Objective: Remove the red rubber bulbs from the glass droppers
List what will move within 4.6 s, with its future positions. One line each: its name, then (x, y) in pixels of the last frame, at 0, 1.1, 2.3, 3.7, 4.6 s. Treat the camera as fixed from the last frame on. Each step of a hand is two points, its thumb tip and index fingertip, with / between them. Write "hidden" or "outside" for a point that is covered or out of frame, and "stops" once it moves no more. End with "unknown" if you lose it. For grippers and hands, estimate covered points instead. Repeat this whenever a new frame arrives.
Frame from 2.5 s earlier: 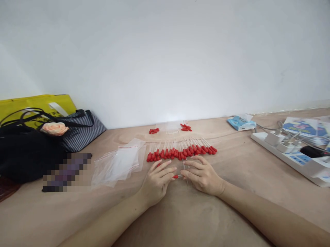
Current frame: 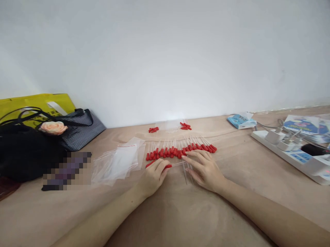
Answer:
red rubber bulb: (168, 166) (174, 172) (148, 159) (151, 169) (151, 169)
clear glass dropper tube: (179, 163) (184, 171) (196, 160) (193, 169) (193, 171)
left hand: (168, 169)/(170, 167) (172, 173)/(177, 172) (151, 160)/(148, 160) (156, 166)/(150, 165) (153, 158)/(149, 159)
right hand: (188, 168)/(182, 158) (185, 171)/(180, 171) (200, 163)/(194, 161) (194, 165)/(190, 165) (194, 163)/(191, 165)

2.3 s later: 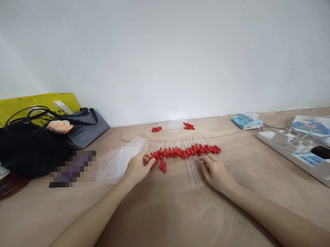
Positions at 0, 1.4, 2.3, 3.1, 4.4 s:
red rubber bulb: (152, 158) (155, 168) stops
clear glass dropper tube: (200, 161) (197, 170) (197, 171) hidden hidden
red rubber bulb: hidden hidden (154, 155) (167, 163) (179, 171)
clear glass dropper tube: hidden hidden (155, 146) (177, 156) (188, 171)
left hand: (154, 159)/(152, 160) (160, 166)/(153, 164) (157, 157)/(152, 158) (164, 167)/(163, 168) (178, 172)/(181, 171)
right hand: (204, 163)/(198, 162) (199, 165)/(194, 165) (198, 164)/(195, 165) (196, 163)/(195, 151) (191, 171)/(183, 170)

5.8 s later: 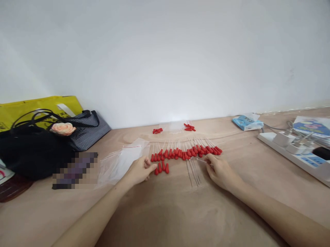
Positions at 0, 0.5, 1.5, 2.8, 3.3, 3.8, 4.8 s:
clear glass dropper tube: (203, 161) (200, 171) (200, 173) hidden hidden hidden hidden
red rubber bulb: hidden hidden (165, 159) (178, 174) (179, 176) (178, 176) (158, 160)
clear glass dropper tube: hidden hidden (172, 150) (188, 175) (189, 176) (188, 175) (203, 164)
left hand: (157, 164)/(149, 166) (161, 162)/(157, 166) (165, 160)/(164, 163) (181, 176)/(179, 176) (179, 177)/(179, 179) (177, 176)/(179, 178) (161, 156)/(157, 157)
right hand: (209, 164)/(204, 164) (202, 168)/(196, 169) (200, 162)/(197, 155) (192, 175)/(187, 175) (193, 176)/(188, 177) (196, 175)/(189, 175) (210, 168)/(202, 165)

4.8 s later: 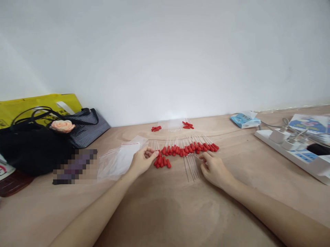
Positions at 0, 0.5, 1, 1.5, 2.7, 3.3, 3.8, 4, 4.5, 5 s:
clear glass dropper tube: (200, 161) (198, 167) (198, 168) (198, 168) hidden hidden hidden hidden hidden hidden
red rubber bulb: hidden hidden (163, 150) (164, 155) (178, 173) (178, 175) (163, 161) (154, 155) (159, 160) hidden
clear glass dropper tube: hidden hidden (167, 142) (178, 152) (187, 173) (186, 174) (192, 161) (200, 155) (199, 166) (199, 166)
left hand: (159, 153)/(155, 154) (168, 148)/(162, 152) (169, 147)/(164, 149) (163, 156)/(165, 159) (178, 174)/(180, 174) (178, 175)/(181, 176) (160, 160)/(163, 161) (157, 156)/(160, 152) (168, 159)/(165, 158) (176, 148)/(170, 150)
right hand: (206, 164)/(199, 161) (203, 164)/(198, 163) (202, 160)/(197, 159) (198, 158)/(197, 148) (187, 172)/(184, 173) (187, 174)/(185, 174) (197, 162)/(193, 159) (204, 158)/(199, 155) (208, 162)/(203, 163) (205, 167)/(196, 162)

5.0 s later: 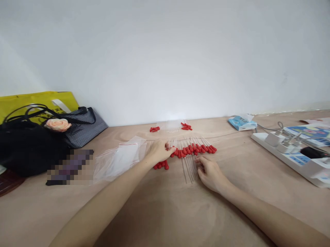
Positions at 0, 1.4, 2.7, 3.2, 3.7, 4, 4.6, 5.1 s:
red rubber bulb: (167, 147) (173, 170) (175, 177) (148, 156) (150, 164) stops
clear glass dropper tube: (170, 141) (182, 168) (183, 177) (197, 156) (197, 166) (195, 169) hidden hidden
red rubber bulb: (148, 156) (148, 156) (148, 156) (148, 156) (148, 156) (148, 156) (148, 156) (147, 143)
clear glass dropper tube: (149, 147) (149, 147) (149, 147) (149, 147) (149, 147) (149, 147) (149, 147) (154, 140)
left hand: (174, 149)/(168, 151) (173, 172)/(171, 175) (174, 178)/(174, 180) (151, 156)/(154, 153) (157, 163)/(151, 163) (152, 162)/(148, 162) (149, 154)/(145, 156) (149, 145)/(150, 145)
right hand: (203, 169)/(194, 164) (186, 171)/(181, 162) (186, 177)/(180, 176) (200, 160)/(193, 156) (200, 161)/(195, 162) (194, 166)/(189, 165) (195, 165)/(190, 162) (199, 157)/(196, 151)

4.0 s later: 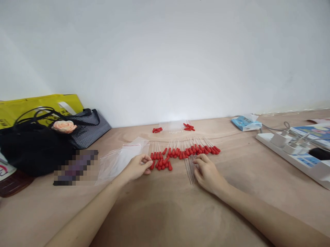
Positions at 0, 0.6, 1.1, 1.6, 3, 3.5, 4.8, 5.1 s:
red rubber bulb: (152, 156) (152, 156) (151, 144) (176, 169) (180, 174) (165, 159) (153, 164) (153, 164)
clear glass dropper tube: (153, 147) (153, 147) (157, 141) (187, 170) (188, 174) (195, 159) (195, 169) hidden
left hand: (155, 163)/(151, 163) (153, 154)/(148, 157) (152, 146)/(153, 146) (176, 172)/(177, 168) (178, 174)/(179, 177) (162, 159)/(166, 157) (154, 156)/(151, 156) (157, 154)/(152, 157)
right hand: (198, 166)/(192, 165) (199, 166)/(193, 163) (203, 157)/(200, 152) (187, 172)/(184, 167) (191, 172)/(186, 174) (200, 163)/(194, 158) (190, 176)/(188, 175) (192, 172)/(190, 170)

